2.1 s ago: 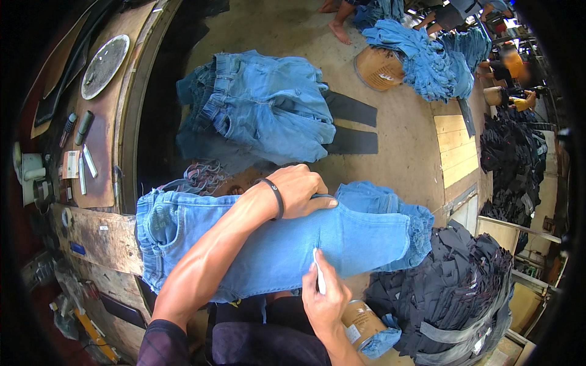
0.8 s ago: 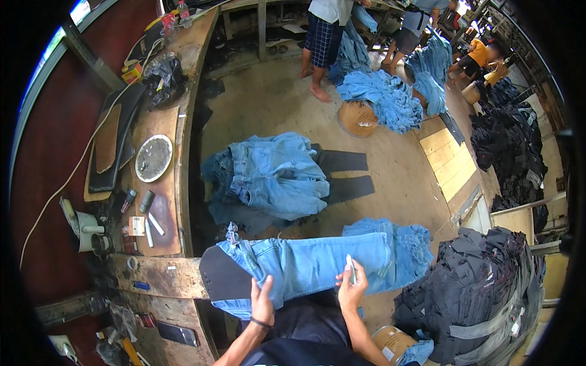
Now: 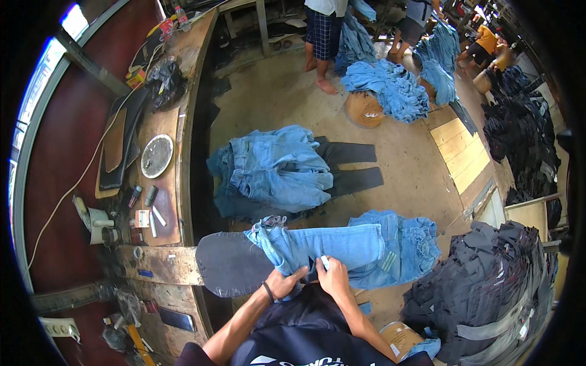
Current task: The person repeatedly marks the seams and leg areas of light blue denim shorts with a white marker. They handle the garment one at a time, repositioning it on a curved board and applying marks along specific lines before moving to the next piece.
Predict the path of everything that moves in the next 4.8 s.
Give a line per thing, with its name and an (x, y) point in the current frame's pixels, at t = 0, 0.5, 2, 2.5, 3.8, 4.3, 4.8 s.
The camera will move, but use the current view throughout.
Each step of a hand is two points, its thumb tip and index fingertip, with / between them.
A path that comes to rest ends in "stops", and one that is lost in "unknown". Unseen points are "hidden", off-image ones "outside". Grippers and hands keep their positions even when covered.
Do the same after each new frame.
white marker tool: (325, 263) (331, 269) (328, 267) (332, 271) (320, 260) (291, 264) (285, 265)
light blue jeans: (311, 249) (315, 247) (318, 251) (318, 254) (284, 258) (284, 254) (286, 254)
left hand: (306, 270)/(305, 267) (312, 266)/(310, 264) (302, 275)/(307, 271) (299, 275)/(306, 277) (249, 259)/(260, 258) (258, 261)/(265, 258) (249, 271)/(256, 264)
right hand: (317, 259)/(323, 266) (321, 263)/(326, 273) (314, 268)/(314, 272) (328, 273)/(333, 269) (310, 254)/(317, 261) (278, 258)/(282, 268) (275, 260)/(280, 271)

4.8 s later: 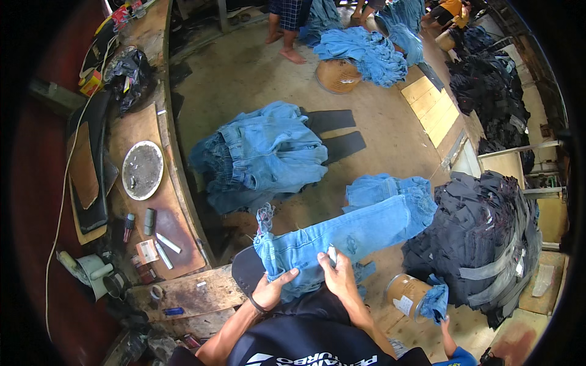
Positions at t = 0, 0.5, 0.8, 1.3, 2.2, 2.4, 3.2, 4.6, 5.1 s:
white marker tool: (332, 255) (315, 284) (322, 281) (325, 285) (338, 262) (337, 262) (419, 206) (338, 252) (323, 250)
light blue jeans: (328, 243) (327, 248) (327, 247) (325, 249) (325, 245) (328, 243) (338, 238) (316, 251) (310, 244)
left hand: (295, 272)/(296, 261) (289, 286)/(302, 275) (287, 286)/(301, 276) (277, 281)/(298, 273) (270, 280)/(294, 270) unknown
right hand: (321, 254)/(328, 262) (318, 286)/(318, 274) (314, 289)/(315, 276) (317, 285)/(317, 273) (325, 265)/(327, 259) (323, 267)/(324, 261) (418, 198)/(416, 204) (337, 254)/(335, 241) (319, 249)/(316, 238)

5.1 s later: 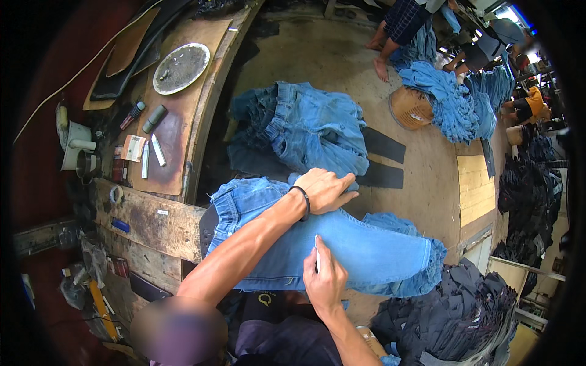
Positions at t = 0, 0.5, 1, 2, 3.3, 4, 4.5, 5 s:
white marker tool: (318, 256) (319, 261) (322, 266) (318, 266) (341, 275) (350, 271) (335, 284) (420, 245)
left hand: (354, 196)/(340, 185) (351, 192)/(341, 183) (350, 191)/(341, 184) (302, 267)/(302, 255) (313, 275)/(311, 277) (307, 282)/(308, 281) (308, 282)/(317, 263) (227, 218)/(205, 217)
right hand: (315, 252)/(318, 237) (316, 259)/(321, 245) (318, 265)/(322, 251) (315, 266)/(316, 257) (331, 267)/(332, 277) (337, 263)/(337, 278) (336, 276)/(343, 275) (413, 239)/(414, 248)

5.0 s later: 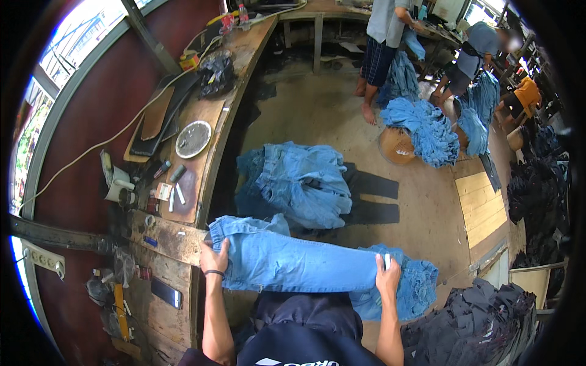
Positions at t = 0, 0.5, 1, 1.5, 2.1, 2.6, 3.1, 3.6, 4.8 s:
white marker tool: (387, 262) (498, 278) (433, 259) (381, 278) (419, 321) (378, 295) (391, 337) (383, 317) (415, 279)
light blue jeans: (293, 262) (416, 278) (370, 195) (297, 185) stops
light blue jeans: (407, 286) (407, 286) (407, 286) (407, 286) (407, 286) (426, 279) (430, 289) (415, 289) (441, 260)
left hand: (226, 241)/(211, 241) (401, 245)/(394, 247) (331, 182)/(328, 165) (268, 204)/(261, 194) (326, 252)/(324, 245) (392, 300)/(395, 285) (425, 270)/(424, 265) (424, 248)/(414, 250) (346, 326)/(340, 322)
right hand: (378, 256)/(384, 265) (495, 272)/(496, 278) (428, 257)/(429, 267) (377, 272)/(376, 281) (418, 310)/(420, 316) (375, 295)/(381, 295) (394, 325)/(396, 330) (390, 310)/(385, 315) (403, 272)/(408, 272)

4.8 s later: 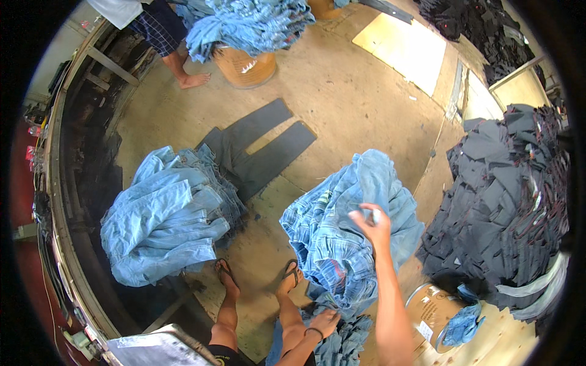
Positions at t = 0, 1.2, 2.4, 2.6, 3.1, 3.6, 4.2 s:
white marker tool: (375, 216) (121, 321) (180, 335) (182, 335) (134, 318) (124, 321) (147, 365)
light blue jeans: (357, 224) (159, 354) (155, 354) (157, 355) (141, 358) stops
left hand: (338, 317)/(331, 313) (136, 364)/outside (132, 346)/(132, 342) (128, 346)/(151, 344) (121, 342)/(123, 335) outside/(150, 356) (138, 345)/(144, 335)
right hand: (345, 222)/(357, 212) (124, 324)/(124, 318) (176, 336)/(178, 326) (178, 336)/(179, 327) (143, 342)/(134, 310) (135, 340)/(119, 312) (148, 361)/(139, 353)

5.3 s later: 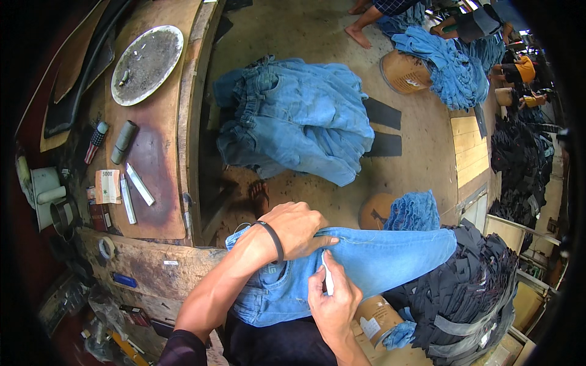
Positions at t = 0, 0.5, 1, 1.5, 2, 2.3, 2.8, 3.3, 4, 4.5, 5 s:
white marker tool: (327, 273) (327, 271) (329, 273) (330, 275) (330, 279) (334, 279) (335, 274) (338, 282) (347, 294) (332, 284) (335, 286)
left hand: (335, 243)/(312, 235) (333, 242)/(311, 235) (333, 242)/(312, 235) (333, 243)/(313, 236) (332, 240)/(311, 237) (334, 242)/(313, 235) (332, 241)/(314, 234) (331, 241)/(311, 236) (337, 246)/(325, 232) stops
right hand: (320, 270)/(327, 253) (320, 268)/(327, 251) (323, 269)/(329, 254) (325, 272)/(331, 257) (325, 273)/(332, 255) (328, 274)/(334, 256) (328, 274)/(337, 255) (330, 275)/(339, 257) (331, 288)/(340, 274) (328, 277)/(333, 263) (328, 278)/(335, 260)

